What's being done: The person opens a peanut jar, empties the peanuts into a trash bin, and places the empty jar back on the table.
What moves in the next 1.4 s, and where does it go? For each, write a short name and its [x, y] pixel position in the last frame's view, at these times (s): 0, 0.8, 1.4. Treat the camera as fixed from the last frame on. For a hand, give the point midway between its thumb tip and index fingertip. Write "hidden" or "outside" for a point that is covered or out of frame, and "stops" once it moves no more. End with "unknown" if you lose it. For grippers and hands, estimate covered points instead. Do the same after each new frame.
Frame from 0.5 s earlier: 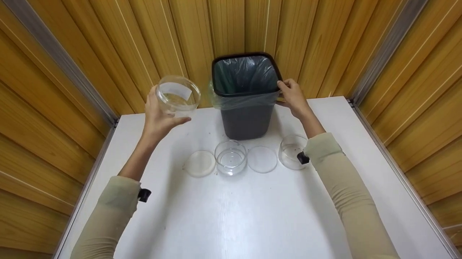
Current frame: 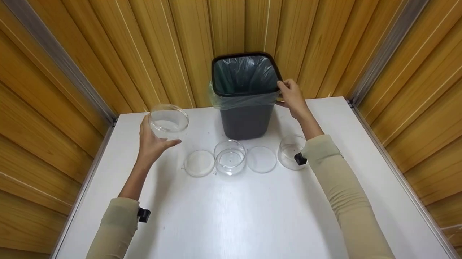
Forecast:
clear round plastic jar: [168, 122] [168, 153] [165, 157]
left hand: [172, 128] [169, 158] [168, 164]

